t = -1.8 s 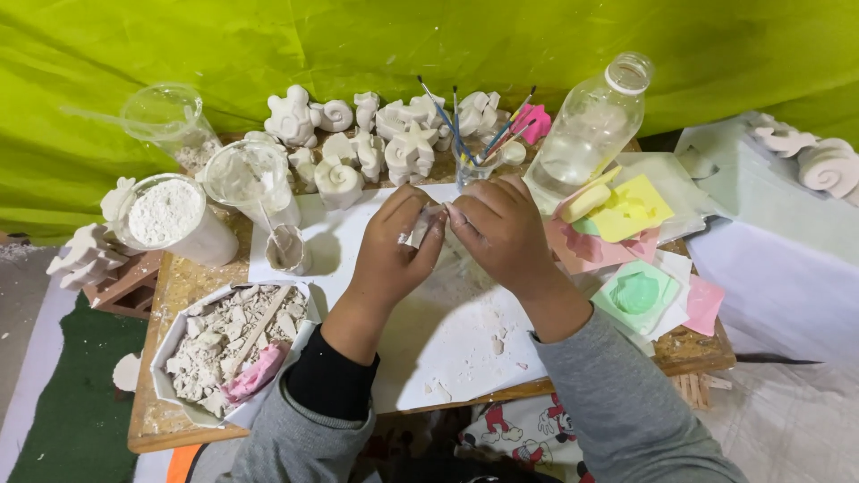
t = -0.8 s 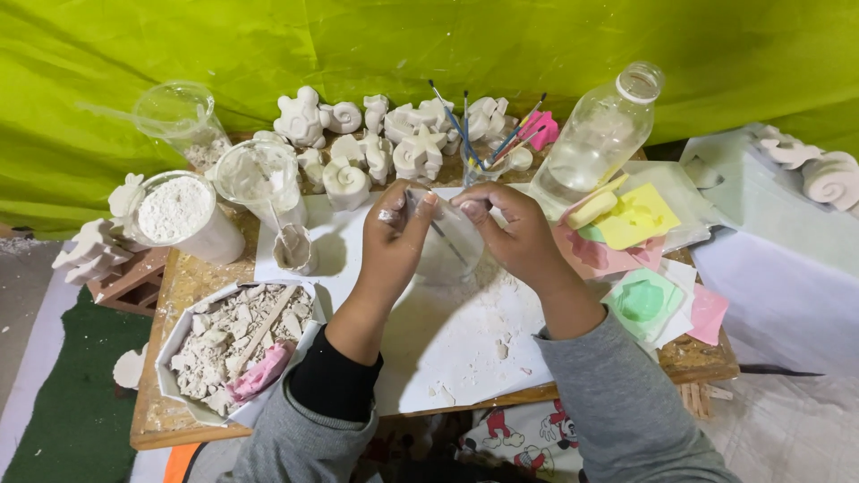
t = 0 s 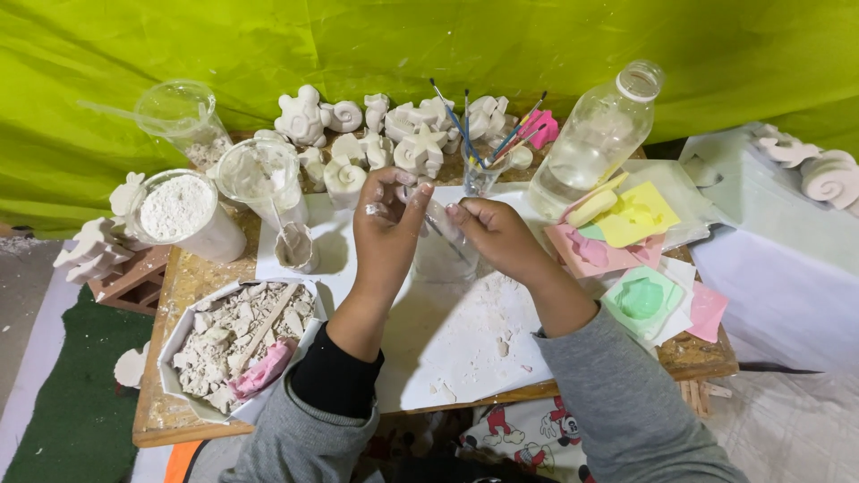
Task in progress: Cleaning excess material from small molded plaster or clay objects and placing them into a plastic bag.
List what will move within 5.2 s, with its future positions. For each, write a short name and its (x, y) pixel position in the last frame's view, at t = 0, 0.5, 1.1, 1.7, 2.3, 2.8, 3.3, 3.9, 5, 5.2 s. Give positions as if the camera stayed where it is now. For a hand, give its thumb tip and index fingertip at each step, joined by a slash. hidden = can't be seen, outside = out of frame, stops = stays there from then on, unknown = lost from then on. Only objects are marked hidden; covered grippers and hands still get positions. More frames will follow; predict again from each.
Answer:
clear plastic bag packed with a figurine and dark brush: (442, 241) (440, 243) (442, 241) (451, 234) (445, 213) (468, 195) (843, 107) (555, 75) (544, 94) (544, 94)
left hand: (426, 187)/(411, 182) (425, 190)/(403, 185) (436, 204)/(434, 204) (438, 198)/(440, 185) (422, 186)/(423, 180) (402, 179)/(418, 176) (419, 188)/(435, 198) (416, 182)/(434, 195) stops
right hand: (456, 205)/(466, 237) (430, 259)/(442, 248) (447, 235)/(455, 247) (450, 210)/(455, 227) (456, 211)/(453, 221) (482, 198)/(481, 204) outside (572, 72)/(574, 64) (577, 92)/(576, 80) (618, 86)/(623, 68)

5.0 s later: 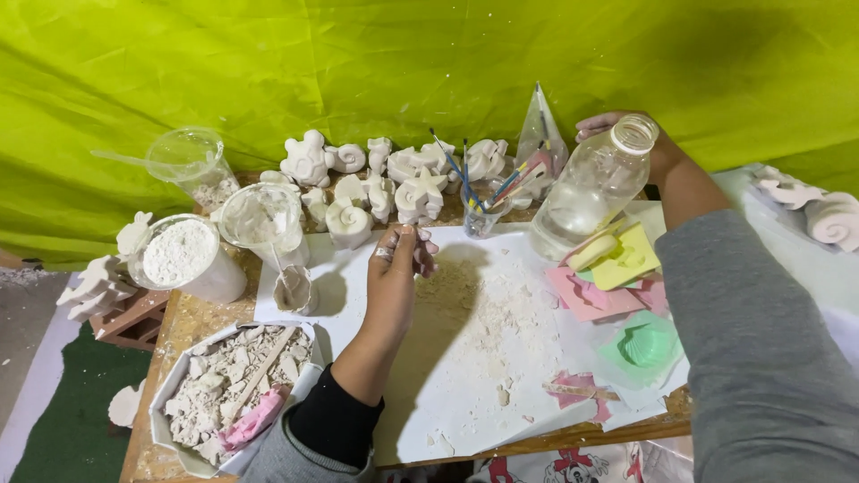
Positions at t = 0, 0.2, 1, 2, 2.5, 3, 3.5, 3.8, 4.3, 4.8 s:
clear plastic bag: (647, 219) (647, 219) (647, 219) (717, 221) (752, 284) (450, 244) (426, 277) (437, 296) (447, 326) (433, 341)
left hand: (407, 231)/(425, 241) (408, 230)/(426, 241) (433, 243)/(434, 248) (451, 249)/(453, 255) (484, 282)/(490, 270) (401, 233)/(438, 218) (374, 215)/(381, 214) (414, 240)/(409, 244) (441, 239)/(443, 256) (427, 232)/(428, 253)
right hand: (573, 138)/(573, 126) (614, 135)/(618, 118) (651, 287)/(666, 262) (739, 236)/(724, 238) (679, 296)/(678, 278) (489, 232)/(493, 224) (451, 264)/(465, 271) (449, 247)/(453, 198) (467, 227)/(464, 240) (449, 237)/(437, 236)

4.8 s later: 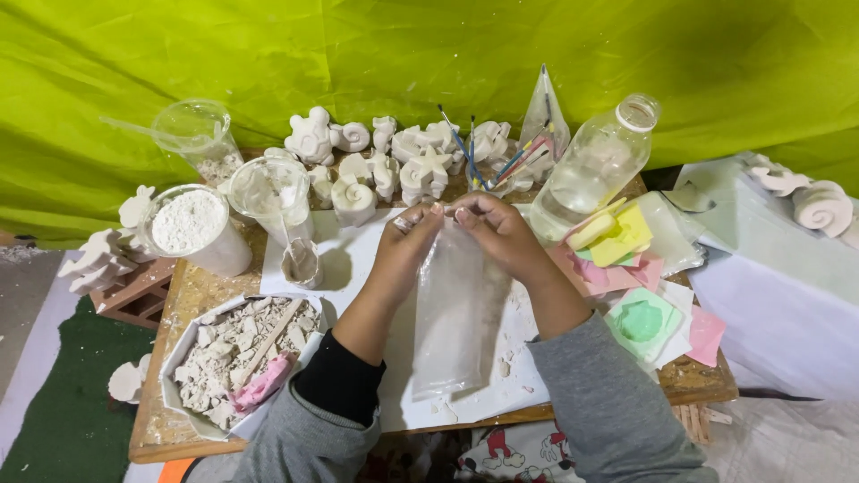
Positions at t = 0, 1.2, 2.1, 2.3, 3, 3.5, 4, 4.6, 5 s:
clear plastic bag: (450, 302) (458, 309) (471, 329) (469, 311) (462, 300) (454, 296) (451, 299) (470, 271) (463, 261)
small white plaster figurine: hidden (373, 143) (423, 267) (444, 249) (488, 199) (467, 217) (446, 266) (463, 236) (457, 221)
left hand: (438, 206)/(438, 227) (437, 205)/(444, 191) (459, 231)/(457, 216) (467, 239)/(462, 224) (448, 223)/(458, 234) (441, 215)/(450, 224) (431, 205)/(441, 211) (473, 247)/(457, 213) (461, 227)/(446, 199)
right hand: (459, 211)/(447, 211) (375, 153)/(372, 133) (422, 274)/(425, 227) (446, 258)/(459, 219) (503, 196)/(518, 174) (469, 225)/(481, 193) (452, 257)/(451, 201) (479, 209)/(472, 181) (480, 216)/(478, 183)

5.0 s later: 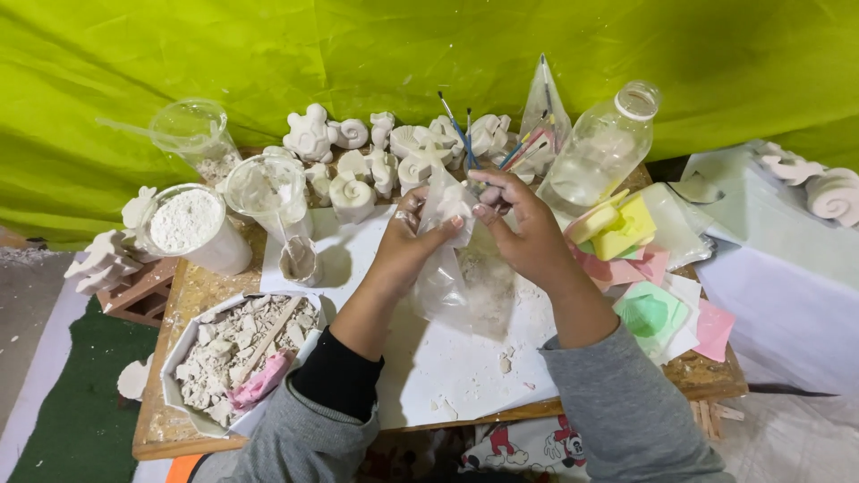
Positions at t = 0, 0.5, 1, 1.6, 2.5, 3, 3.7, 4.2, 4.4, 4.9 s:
clear plastic bag: (459, 255) (457, 277) (460, 259) (453, 256) (448, 256) (448, 257) (455, 254) (453, 245) (442, 246) (450, 230)
small white plaster figurine: (452, 215) (462, 233) (450, 223) (440, 216) (438, 216) (438, 216) (447, 223) stops
clear plastic water bottle: (599, 152) (599, 152) (599, 152) (602, 150) (630, 138) (640, 135) (625, 138) stops
left hand: (457, 220)/(442, 193) (453, 208)/(466, 206) (438, 201)/(441, 189) (427, 197)/(431, 192) (427, 198)/(431, 193) (428, 197)/(434, 193) (452, 212)/(442, 198) (431, 204)/(431, 202) (428, 202)/(424, 197) (424, 196)/(416, 186)
right hand: (475, 209)/(473, 175) (493, 196)/(486, 172) (462, 214)/(467, 174) (559, 165)/(664, 109) (578, 166)/(699, 113) (601, 157)/(704, 123) (485, 197)/(528, 150) (447, 230)/(455, 206) (432, 249)/(441, 227) (425, 254)/(433, 235)

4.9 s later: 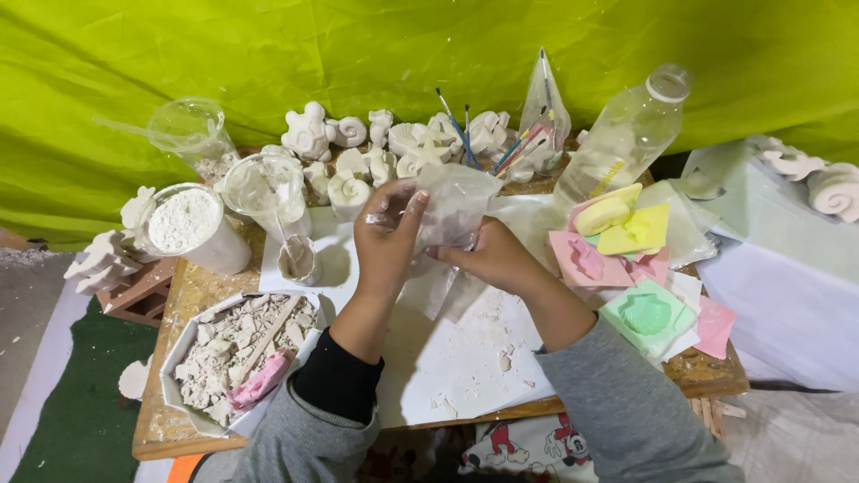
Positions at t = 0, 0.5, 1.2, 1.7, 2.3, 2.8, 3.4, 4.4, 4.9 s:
clear plastic bag: (450, 228) (489, 177) (449, 207) (453, 214) (459, 198) (452, 209) (431, 199) (442, 195) (449, 196)
small white plaster figurine: (450, 225) (455, 201) (425, 206) (438, 217) (447, 199) (428, 212) (417, 211) (421, 212) (425, 212)
yellow paintbrush: (515, 145) (515, 145) (515, 145) (515, 145) (515, 145) (515, 145) (515, 145) (532, 163) (470, 190)
left hand: (423, 194)/(415, 184) (436, 197)/(434, 199) (393, 191)/(389, 196) (417, 187)/(410, 186) (435, 197)/(422, 181) (406, 194)/(416, 200) (381, 190)/(403, 194) (387, 192)/(406, 197) (403, 192)/(414, 199)
right hand: (424, 253)/(432, 233) (479, 212)/(489, 217) (477, 233)/(461, 210) (467, 242)/(460, 206) (455, 225)/(467, 195) (465, 231)/(466, 199) (539, 162)/(557, 143) (601, 163)/(599, 165) (507, 195)/(507, 188)

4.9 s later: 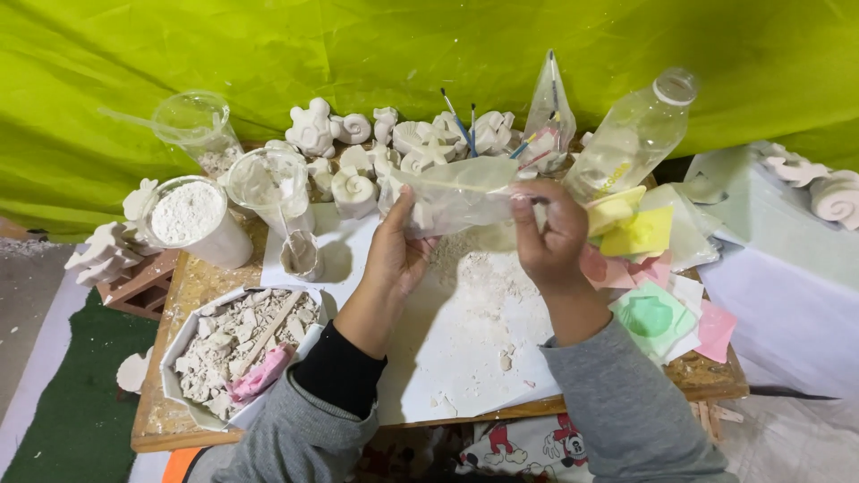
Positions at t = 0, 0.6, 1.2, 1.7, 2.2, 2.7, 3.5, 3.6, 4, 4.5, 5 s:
clear plastic bag: (454, 195) (446, 191) (484, 176) (469, 151) (477, 184) (439, 194) stops
small white plaster figurine: (429, 211) (431, 204) (442, 218) (430, 208) (466, 224) (435, 238) stops
yellow paintbrush: (476, 189) (442, 188) (468, 198) (449, 185) (471, 197) (449, 200) stops
left hand: (407, 190)/(418, 198) (406, 189)/(417, 195) (424, 194)/(430, 204) (402, 181)/(416, 188) (457, 206)/(439, 192) (416, 198)/(426, 202) (419, 198)/(425, 202) (418, 198)/(425, 203) stops
right hand: (513, 195)/(513, 188) (456, 227)/(478, 177) (562, 181)/(581, 163) (489, 193)/(505, 170) (491, 194)/(492, 188) (468, 210)/(483, 171) (474, 208)/(494, 181) (475, 209)/(494, 177) (474, 205)/(489, 185) (480, 203)/(494, 188) (481, 211)/(495, 173)

